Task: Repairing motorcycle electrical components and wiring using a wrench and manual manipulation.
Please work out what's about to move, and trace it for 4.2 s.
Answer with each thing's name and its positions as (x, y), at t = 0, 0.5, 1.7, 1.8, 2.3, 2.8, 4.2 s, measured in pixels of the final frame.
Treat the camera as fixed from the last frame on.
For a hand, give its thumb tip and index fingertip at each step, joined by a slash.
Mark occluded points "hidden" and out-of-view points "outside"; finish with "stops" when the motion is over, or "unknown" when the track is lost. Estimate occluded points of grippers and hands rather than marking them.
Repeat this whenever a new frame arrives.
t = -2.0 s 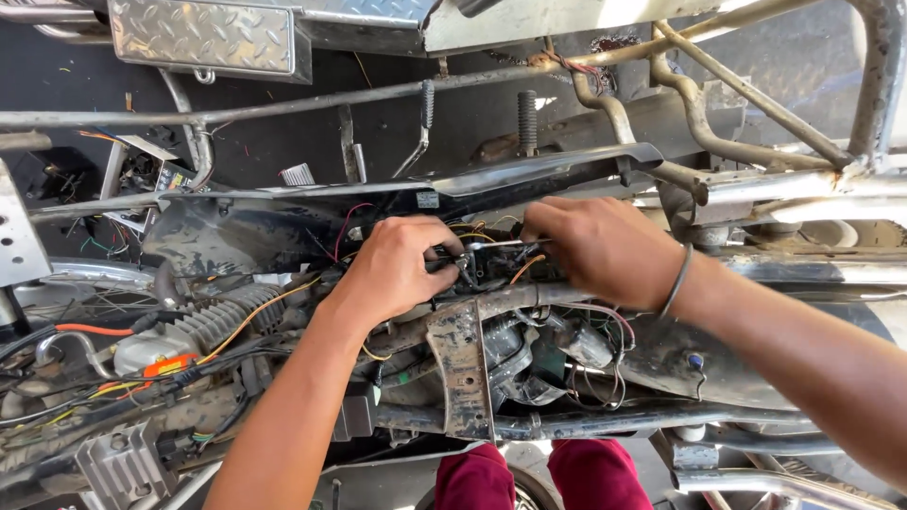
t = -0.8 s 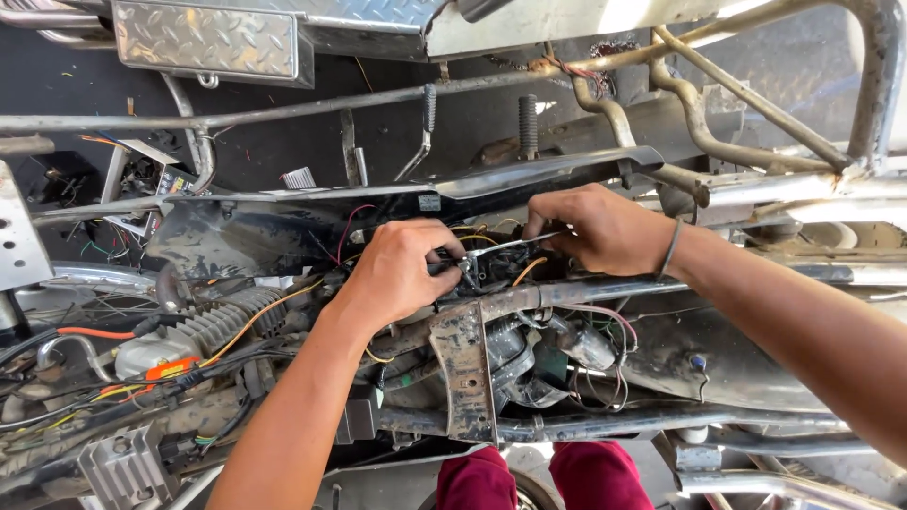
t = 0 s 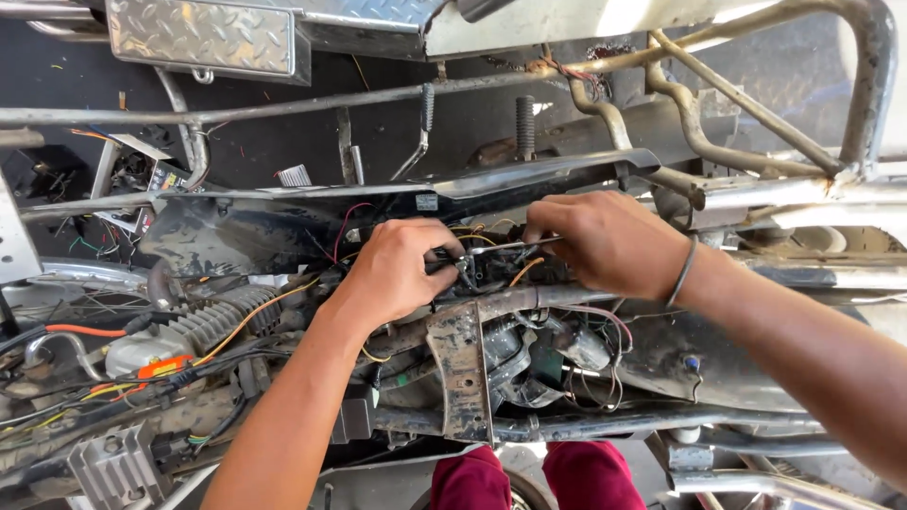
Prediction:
small silver wrench: (516, 244) (505, 247) (511, 249) (511, 249) (499, 252) (509, 246) (490, 255)
right hand: (549, 241)/(541, 237) (530, 246)/(520, 251) (537, 253)/(521, 250) (545, 248)/(538, 244) (526, 253)/(513, 255) (537, 247)/(534, 241) (515, 265)/(512, 268)

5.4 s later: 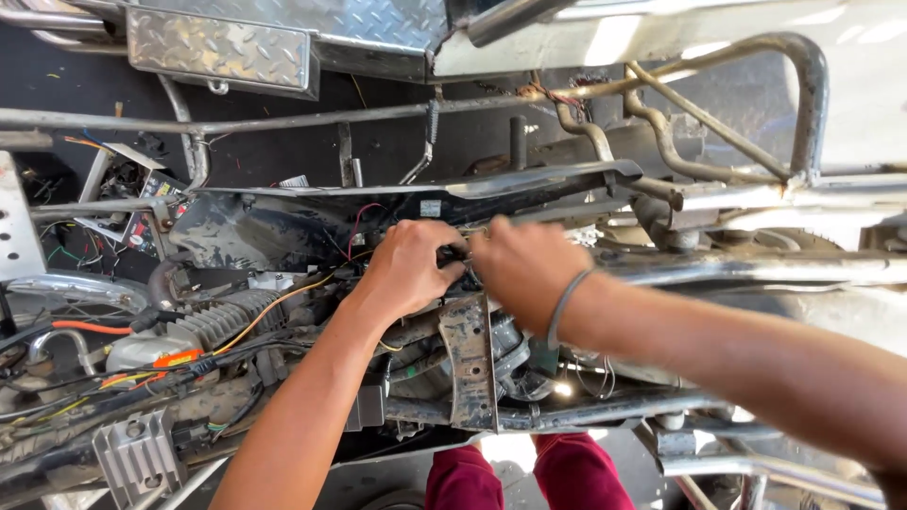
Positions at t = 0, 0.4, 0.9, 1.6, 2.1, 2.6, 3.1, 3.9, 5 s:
left hand: (460, 269)/(467, 253) (458, 272)/(462, 260) (458, 262)/(468, 247) (455, 267)/(467, 247) (459, 264)/(469, 248) (459, 267)/(463, 253) (459, 262)/(470, 242) (465, 254)/(456, 259) (468, 250)/(477, 230)
right hand: (498, 276)/(490, 263) (522, 246)/(520, 246) (494, 282)/(493, 286) (521, 241)/(517, 242) (507, 252)/(503, 259) (519, 236)/(515, 231) (515, 244)/(509, 247) (528, 241)/(526, 245) (524, 230)/(524, 227)

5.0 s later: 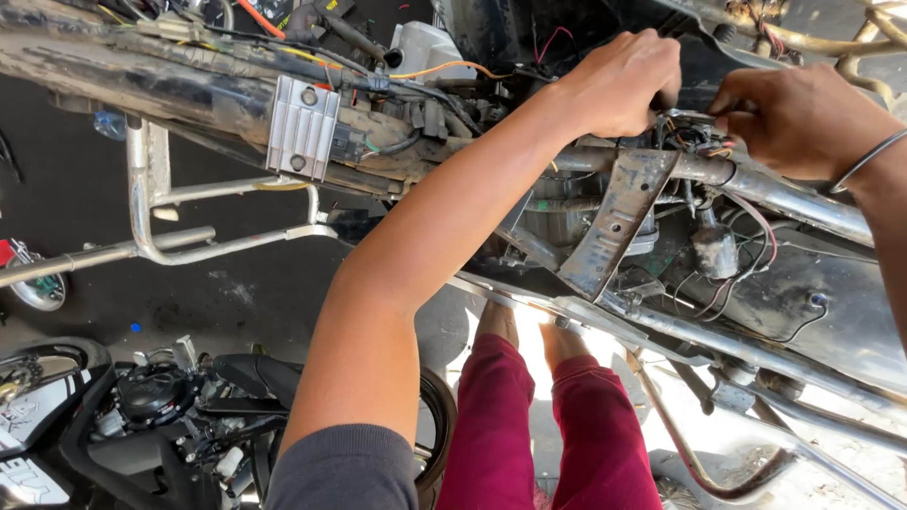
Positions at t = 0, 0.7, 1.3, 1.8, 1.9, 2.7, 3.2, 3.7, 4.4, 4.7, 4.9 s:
small silver wrench: (704, 116) (691, 107) (699, 108) (686, 115) (671, 112) (689, 103) (719, 102) (750, 101) (721, 119) (719, 115) (723, 111)
left hand: (644, 114)/(667, 94) (642, 114)/(632, 99) (657, 112)/(673, 98) (637, 127)/(651, 117) (638, 124)/(652, 116) (640, 125)/(654, 117) (645, 128)/(645, 115) (657, 111)/(669, 101) (647, 111)/(671, 100) (640, 117)/(659, 107) (644, 111)/(665, 104)
right hand: (722, 113)/(717, 114) (706, 104)/(702, 119) (711, 108)/(702, 109) (700, 122)/(688, 129) (695, 126)/(683, 136) (724, 116)/(721, 148) (655, 92)/(659, 83) (786, 107)/(767, 110) (748, 139)/(723, 139) (732, 121)/(719, 130) (745, 115)/(735, 129)

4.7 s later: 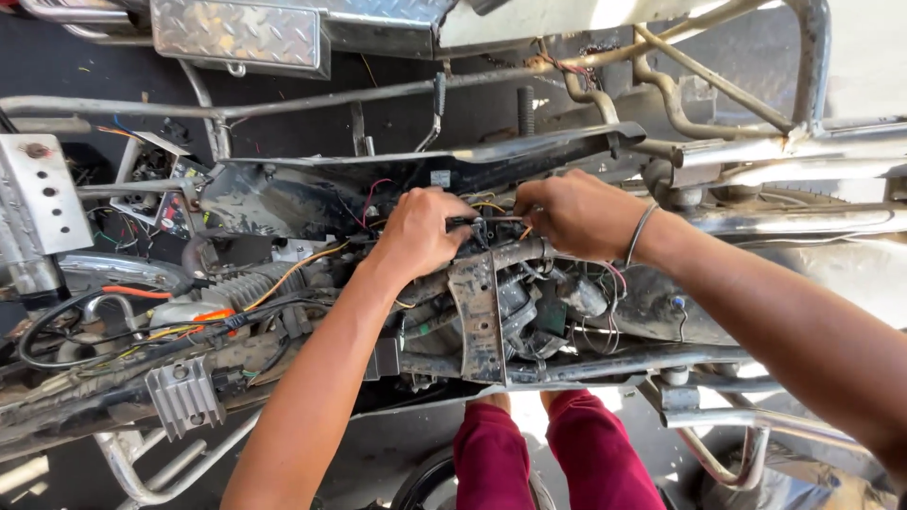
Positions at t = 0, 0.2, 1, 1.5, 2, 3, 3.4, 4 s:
small silver wrench: (510, 218) (510, 216) (504, 216) (523, 206) (575, 265) (452, 197) (441, 209) (441, 203)
left hand: (467, 230)/(478, 216) (467, 225)/(481, 212) (467, 235)/(470, 222) (320, 248)/(328, 253) (369, 229)/(403, 207) (343, 191)/(357, 176) (373, 207)/(384, 212) (361, 201)/(376, 199)
right hand: (520, 220)/(519, 226) (525, 214)/(527, 223) (527, 214)/(534, 217) (551, 215)/(578, 229) (540, 246)/(548, 276) (467, 203)/(462, 201) (447, 219)/(454, 216) (454, 212)/(454, 210)

